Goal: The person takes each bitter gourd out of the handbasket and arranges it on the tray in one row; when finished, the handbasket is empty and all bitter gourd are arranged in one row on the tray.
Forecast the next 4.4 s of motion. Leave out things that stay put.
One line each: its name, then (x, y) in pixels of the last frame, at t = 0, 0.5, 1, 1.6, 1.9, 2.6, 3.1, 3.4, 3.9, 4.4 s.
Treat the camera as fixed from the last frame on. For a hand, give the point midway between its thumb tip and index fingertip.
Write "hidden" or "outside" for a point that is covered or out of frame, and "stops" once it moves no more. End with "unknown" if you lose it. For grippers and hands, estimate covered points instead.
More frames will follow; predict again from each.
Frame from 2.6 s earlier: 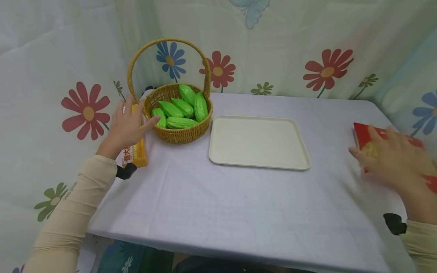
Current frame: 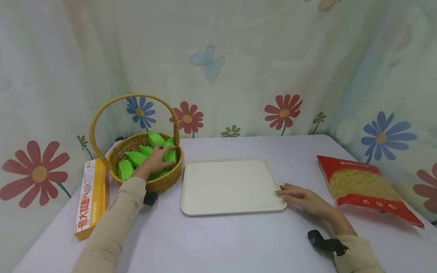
green bitter gourd: (170, 152) (164, 150) (170, 122) (256, 160) (259, 171) (262, 170) stops
left hand: (186, 155) (177, 147) (188, 124) (271, 156) (276, 170) (275, 168) (277, 171) (276, 170) (276, 170) (248, 146)

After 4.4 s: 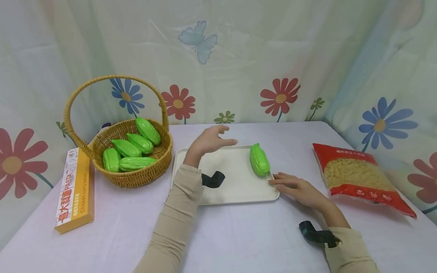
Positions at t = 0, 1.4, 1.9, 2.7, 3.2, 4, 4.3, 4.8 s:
green bitter gourd: (137, 163) (139, 163) (143, 162) (145, 159) (148, 154) (177, 121) (204, 127) (233, 153)
left hand: (241, 135) (158, 153) (160, 153) (165, 160) (163, 151) (194, 119) (221, 128) (249, 156)

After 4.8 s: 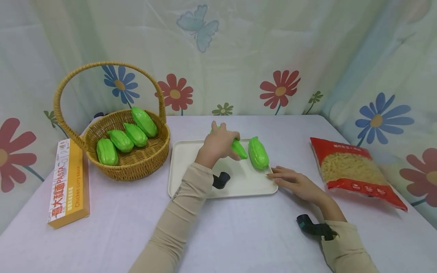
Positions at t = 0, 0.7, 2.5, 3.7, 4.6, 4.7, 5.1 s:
green bitter gourd: (236, 148) (243, 164) (244, 151) (244, 148) (238, 150) stops
left hand: (249, 150) (253, 166) (256, 154) (255, 150) (206, 122) (196, 123) (159, 126)

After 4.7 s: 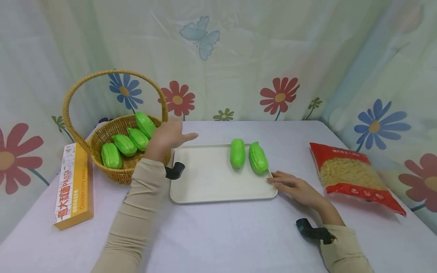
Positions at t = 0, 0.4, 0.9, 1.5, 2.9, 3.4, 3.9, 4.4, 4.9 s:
green bitter gourd: (145, 124) (145, 124) (145, 124) (153, 130) (155, 133) (152, 131) (141, 123) (150, 124) (198, 136)
left hand: (198, 128) (162, 130) (157, 126) (160, 127) (166, 129) (163, 129) (152, 121) (163, 121) (211, 136)

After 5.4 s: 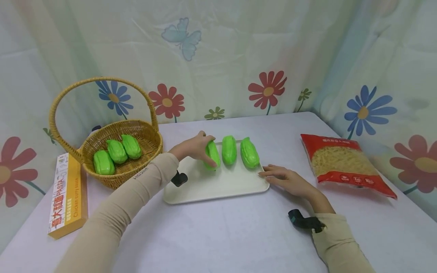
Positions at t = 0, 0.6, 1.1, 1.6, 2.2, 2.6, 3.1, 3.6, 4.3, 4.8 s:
left hand: (226, 151) (230, 148) (235, 148) (235, 148) unknown

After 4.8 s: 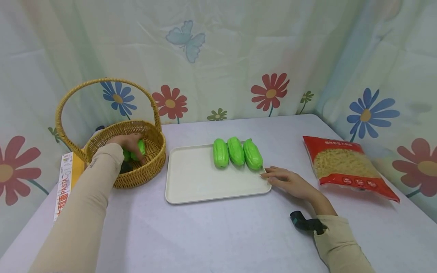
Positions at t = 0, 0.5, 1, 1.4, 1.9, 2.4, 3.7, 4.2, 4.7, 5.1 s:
green bitter gourd: (138, 148) (139, 141) (144, 140) (172, 152) (198, 159) (206, 153) stops
left hand: (154, 148) (154, 140) (160, 139) (189, 152) (213, 159) (223, 157) (169, 141) (135, 151) (128, 156) (125, 167)

